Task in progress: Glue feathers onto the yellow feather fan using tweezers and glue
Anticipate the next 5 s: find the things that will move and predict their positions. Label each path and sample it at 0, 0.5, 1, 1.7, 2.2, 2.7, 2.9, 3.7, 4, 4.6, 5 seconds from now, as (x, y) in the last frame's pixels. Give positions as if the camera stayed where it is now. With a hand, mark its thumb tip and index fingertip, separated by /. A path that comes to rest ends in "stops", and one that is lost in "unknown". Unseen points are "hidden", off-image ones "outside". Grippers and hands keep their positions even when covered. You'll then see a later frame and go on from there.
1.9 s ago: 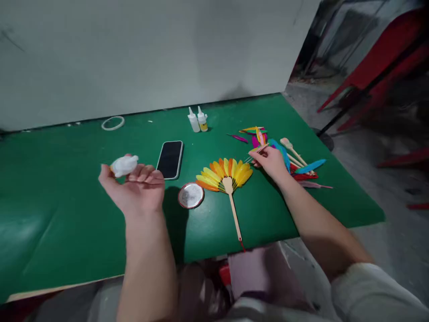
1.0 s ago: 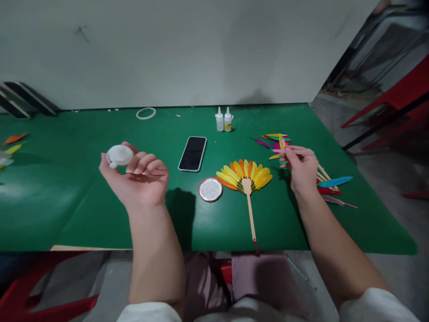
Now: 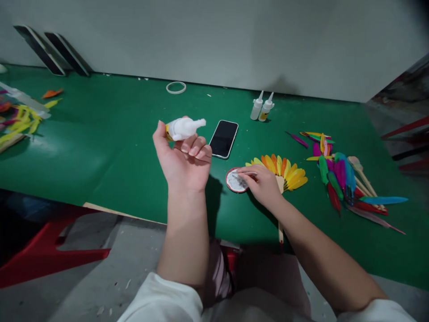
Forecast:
white glue bottle with yellow label: (182, 129) (184, 129) (183, 129) (184, 129) (185, 129) (192, 129) (214, 136) (224, 140) (209, 137) (200, 128) (194, 133)
pink tweezers: (247, 174) (246, 173) (246, 173) (246, 173) (246, 173) (265, 162) (292, 156) (293, 157) (285, 157) (250, 154) (249, 132)
left hand: (157, 120)/(184, 123) (158, 120)/(184, 122) (157, 120)/(183, 122) (158, 121)/(184, 122) (159, 121)/(183, 122) (169, 121)/(194, 123) (196, 121)/(217, 130) (210, 126)/(230, 137) (189, 125)/(211, 131) (181, 123)/(200, 123) (199, 127)/(193, 124)
right hand: (240, 174)/(236, 174) (239, 175)/(234, 175) (239, 175)/(234, 175) (238, 174)/(234, 175) (238, 174)/(234, 175) (258, 162)/(256, 162) (285, 155)/(282, 153) (288, 154)/(282, 152) (278, 155)/(273, 154) (245, 152)/(243, 157) (245, 126)/(243, 129)

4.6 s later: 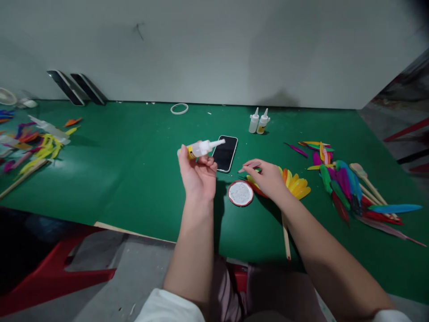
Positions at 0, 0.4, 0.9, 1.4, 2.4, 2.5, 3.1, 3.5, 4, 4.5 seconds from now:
white glue bottle with yellow label: (200, 148) (196, 151) (210, 140) (182, 154) (187, 159) stops
pink tweezers: (249, 168) (248, 146) (244, 146) (251, 163) (249, 173) (249, 174) (243, 176) stops
left hand: (184, 146)/(200, 144) (201, 146)/(195, 142) (216, 136)/(210, 132) (161, 153)/(180, 151) (170, 159)/(183, 157) stops
right hand: (245, 167)/(244, 171) (244, 141)/(242, 144) (240, 143)/(238, 146) (247, 161)/(242, 164) (242, 175)/(241, 175) (242, 174)/(240, 175) (237, 176)/(234, 175) stops

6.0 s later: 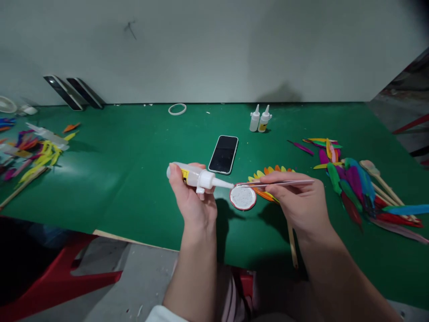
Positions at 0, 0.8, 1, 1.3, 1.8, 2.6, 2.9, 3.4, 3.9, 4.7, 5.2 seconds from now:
white glue bottle with yellow label: (196, 177) (196, 177) (196, 177) (197, 177) (198, 177) (196, 171) (212, 156) (228, 155) (223, 157) stops
pink tweezers: (276, 182) (275, 183) (274, 182) (274, 182) (275, 182) (272, 178) (326, 173) (334, 169) (319, 176) (317, 176) (316, 176)
left hand: (168, 164)/(203, 171) (168, 164)/(203, 171) (169, 164)/(204, 171) (170, 164)/(204, 170) (172, 163)/(205, 170) (169, 163)/(199, 162) (206, 166)/(208, 150) (221, 158)/(223, 148) (214, 159)/(221, 150) stops
right hand: (262, 186)/(265, 179) (262, 186)/(262, 179) (262, 185)/(261, 179) (262, 185)/(261, 179) (262, 184)/(262, 177) (260, 180)/(259, 174) (307, 171)/(309, 166) (324, 170)/(318, 168) (311, 176)/(304, 176) (307, 177)/(301, 178) (307, 177)/(300, 178)

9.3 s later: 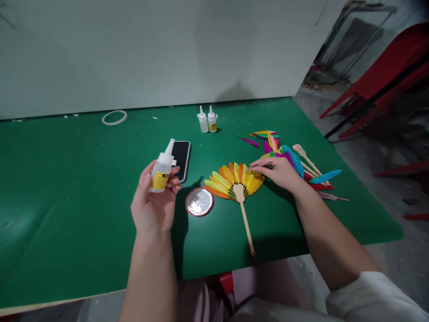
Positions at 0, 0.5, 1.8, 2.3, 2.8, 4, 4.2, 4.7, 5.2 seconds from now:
white glue bottle with yellow label: (163, 170) (163, 170) (200, 155) (205, 159) (205, 159) (195, 171) (196, 170) (203, 165) (210, 157)
pink tweezers: (261, 166) (262, 166) (261, 165) (260, 164) (257, 159) (254, 158) (254, 158) (254, 157) (257, 156)
left hand: (150, 175)/(159, 163) (151, 175)/(159, 163) (212, 164)/(197, 136) (239, 175)/(241, 162) (236, 182)/(235, 174) (196, 178)/(187, 166) (195, 178)/(189, 166) (198, 169)/(199, 149) (205, 156)/(218, 135)

